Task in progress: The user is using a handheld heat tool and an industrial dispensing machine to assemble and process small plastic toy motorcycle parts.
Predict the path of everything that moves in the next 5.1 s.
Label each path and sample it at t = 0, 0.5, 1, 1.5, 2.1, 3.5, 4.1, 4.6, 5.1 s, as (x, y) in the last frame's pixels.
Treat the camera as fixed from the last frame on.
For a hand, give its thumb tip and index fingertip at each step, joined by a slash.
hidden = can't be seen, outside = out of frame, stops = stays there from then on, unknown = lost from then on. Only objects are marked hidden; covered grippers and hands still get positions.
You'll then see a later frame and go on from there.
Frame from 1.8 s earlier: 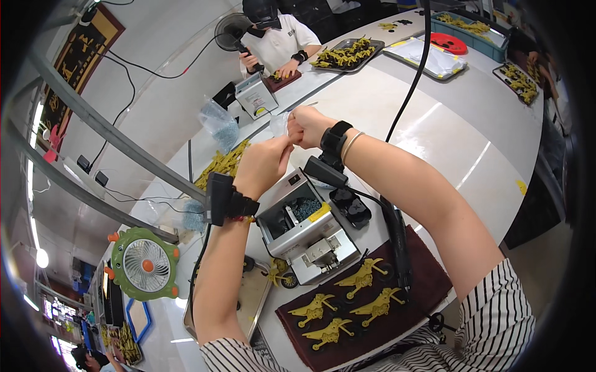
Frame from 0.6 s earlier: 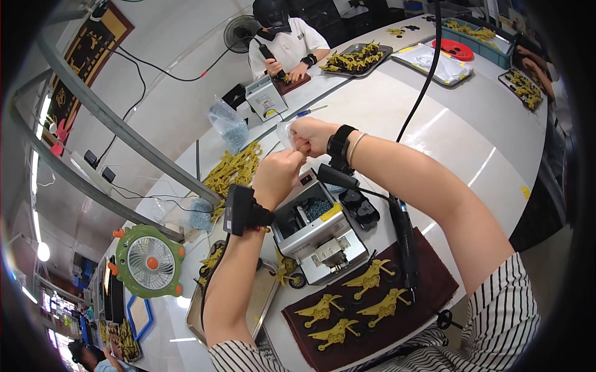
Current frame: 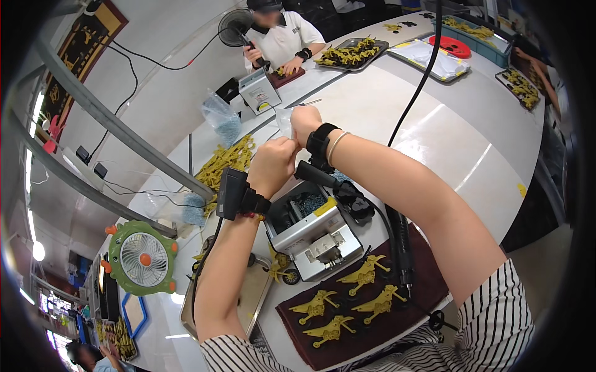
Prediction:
silver screw dispensing machine: (311, 224) (311, 224) (311, 224) (311, 224) (311, 224) (269, 189) (297, 230) (311, 232) (316, 235)
clear plastic bag of blue screws: (300, 153) (298, 148) (308, 154) (312, 150) (288, 138) stops
left hand: (297, 150)/(297, 146) (297, 141)/(297, 137) (300, 144)/(298, 145) (277, 143)/(273, 125) (270, 249)/(244, 216) (237, 206)/(242, 175) (247, 213)/(253, 178) (260, 217)/(246, 183) (266, 218)/(254, 185)
right hand: (298, 138)/(297, 131) (293, 129)/(293, 123) (291, 130)/(294, 124) (276, 113)/(291, 115) (366, 200)/(360, 191) (283, 173)/(281, 151) (291, 180)/(284, 159) (314, 166)/(303, 149) (321, 165)/(309, 162)

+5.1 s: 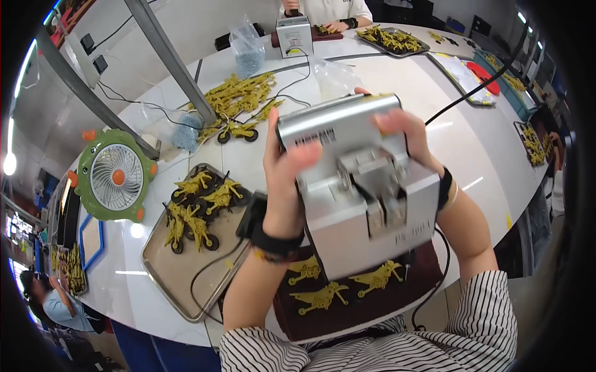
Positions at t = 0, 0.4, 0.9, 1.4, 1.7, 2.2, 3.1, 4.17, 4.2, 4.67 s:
silver screw dispensing machine: (356, 182) (341, 181) (343, 171) (352, 204) (353, 208) (347, 193) (351, 199) (333, 171) stops
left hand: (308, 146)/(285, 112) (284, 152)/(295, 131) (289, 134)/(309, 113) (285, 152)/(292, 121) (283, 156)/(288, 123) (286, 144)/(311, 132) (293, 158)/(292, 126) (316, 195)/(293, 119) (315, 196)/(292, 120) (315, 199)/(289, 124)
right hand: (375, 114)/(355, 108) (355, 129)/(340, 106) (363, 111)/(339, 125) (373, 133)/(357, 125) (374, 122)/(354, 127) (365, 119)/(341, 136) (366, 124)/(348, 118) (359, 182)/(343, 107) (359, 183)/(343, 107) (361, 189)/(345, 115)

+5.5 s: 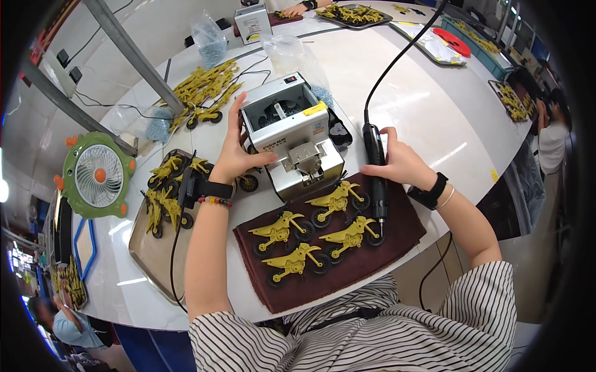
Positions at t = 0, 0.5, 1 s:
silver screw dispensing machine: (292, 138) (228, 151) (228, 151)
black electric screwdriver: (376, 175) (392, 153) (415, 134)
left hand: (275, 160)/(245, 91) (128, 368)/(346, 243) unknown
right hand: (365, 172)/(384, 132) (382, 149)/(373, 133) (409, 118)/(405, 106)

